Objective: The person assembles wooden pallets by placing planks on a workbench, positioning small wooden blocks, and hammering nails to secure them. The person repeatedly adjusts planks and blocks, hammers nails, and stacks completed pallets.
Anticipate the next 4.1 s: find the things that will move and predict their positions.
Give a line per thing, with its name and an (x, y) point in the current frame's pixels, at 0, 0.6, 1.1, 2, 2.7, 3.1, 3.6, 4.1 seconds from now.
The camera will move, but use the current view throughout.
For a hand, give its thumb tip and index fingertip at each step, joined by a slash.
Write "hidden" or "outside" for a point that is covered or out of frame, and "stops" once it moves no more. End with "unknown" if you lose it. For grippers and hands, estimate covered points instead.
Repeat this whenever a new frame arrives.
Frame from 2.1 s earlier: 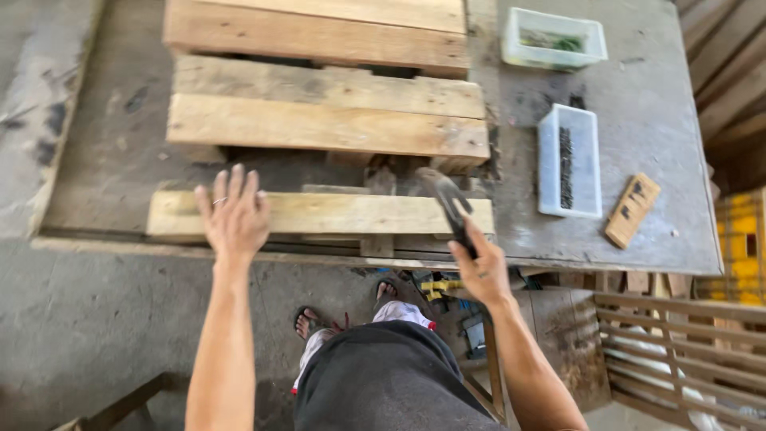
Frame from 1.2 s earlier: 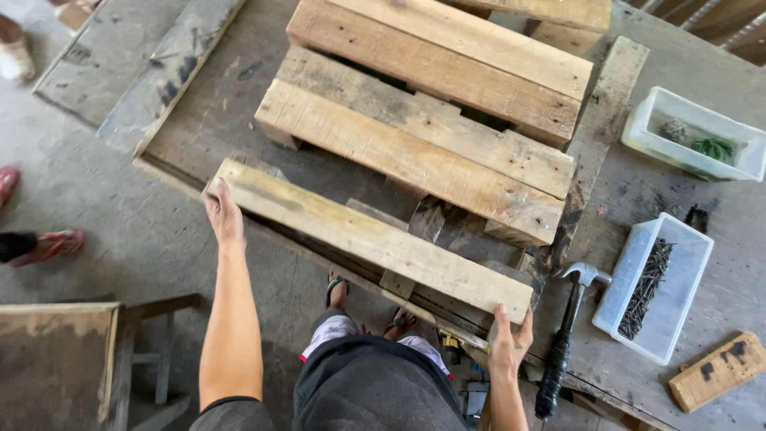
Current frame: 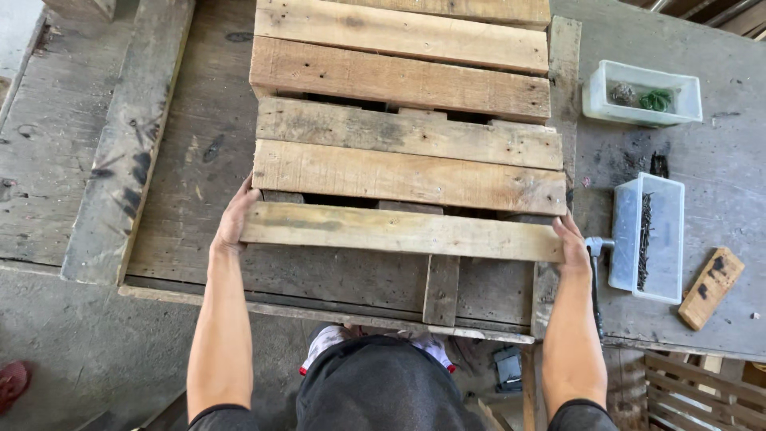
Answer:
narrow pale plank with blocks attached: (401, 232) (402, 203) (411, 90) (440, 84) stops
wide tan plank with blocks attached: (409, 178) (414, 124) (420, 28) (444, 18) stops
left hand: (253, 193)/(256, 174) (198, 146)/(183, 103) (237, 13)/(258, 20) (261, 400)/(258, 404) (9, 299)/(3, 296) (115, 373)/(117, 376) outside (12, 225)/(25, 220)
right hand: (556, 219)/(555, 205) (628, 201)/(639, 181) (591, 61)/(582, 63) (417, 222)/(418, 201) (295, 253)/(298, 231) (186, 204)/(183, 180) (107, 181)/(123, 152) (105, 198)/(133, 174)

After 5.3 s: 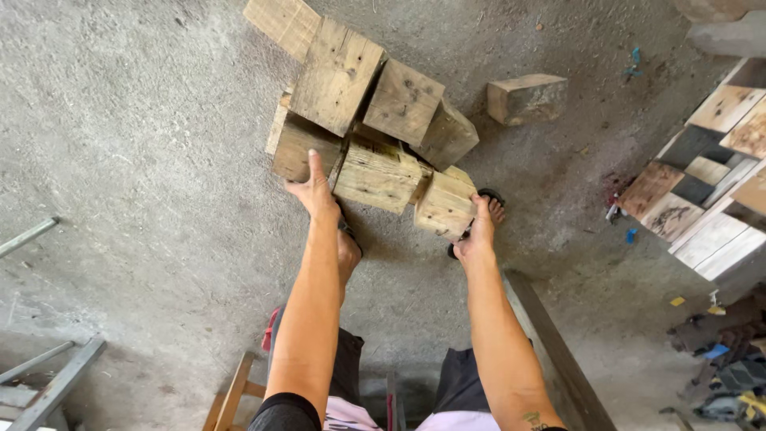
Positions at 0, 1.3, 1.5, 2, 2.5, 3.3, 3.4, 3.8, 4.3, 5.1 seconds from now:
dark weathered wooden block: (305, 150) outside outside outside outside outside stops
long stamped wooden block: (378, 177) outside outside outside outside outside outside outside outside outside
small pale wooden block: (445, 206) outside outside outside outside outside outside outside outside outside
left hand: (304, 127)/(265, 158) (325, 410)/(320, 335) outside/(466, 424) outside outside outside outside outside outside outside
right hand: (478, 170)/(460, 173) outside outside outside outside outside outside outside outside outside

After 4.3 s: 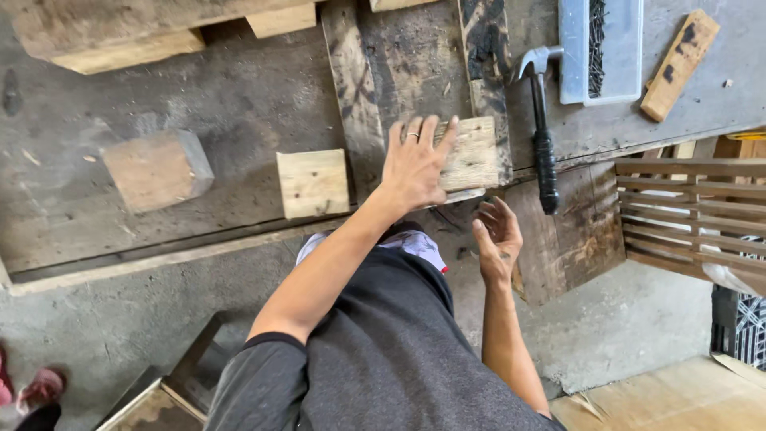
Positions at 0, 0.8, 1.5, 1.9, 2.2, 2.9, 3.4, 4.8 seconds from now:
claw hammer with black grip: (541, 123) (541, 123) (541, 123) (541, 123) (541, 123) (531, 115) (569, 181) (494, 231)
long stamped wooden block: (455, 154) (434, 158) (311, 187) (300, 191) stops
small pale wooden block: (314, 183) (314, 170) (254, 176) (441, 155) (438, 161) (440, 163) (436, 160) (451, 171)
left hand: (435, 198)/(452, 118) (318, 210)/(299, 125) (281, 225)/(210, 142) (421, 192)/(451, 125) (403, 203)/(417, 122) (448, 199)/(409, 125) (433, 194)/(429, 114) (425, 194)/(483, 132)
right hand: (475, 224)/(494, 200) (441, 193)/(426, 120) (345, 211)/(326, 143) (489, 185)/(501, 159) (513, 182)/(530, 161) (509, 126)/(530, 104) (522, 202)/(529, 189) (471, 230)/(476, 223)

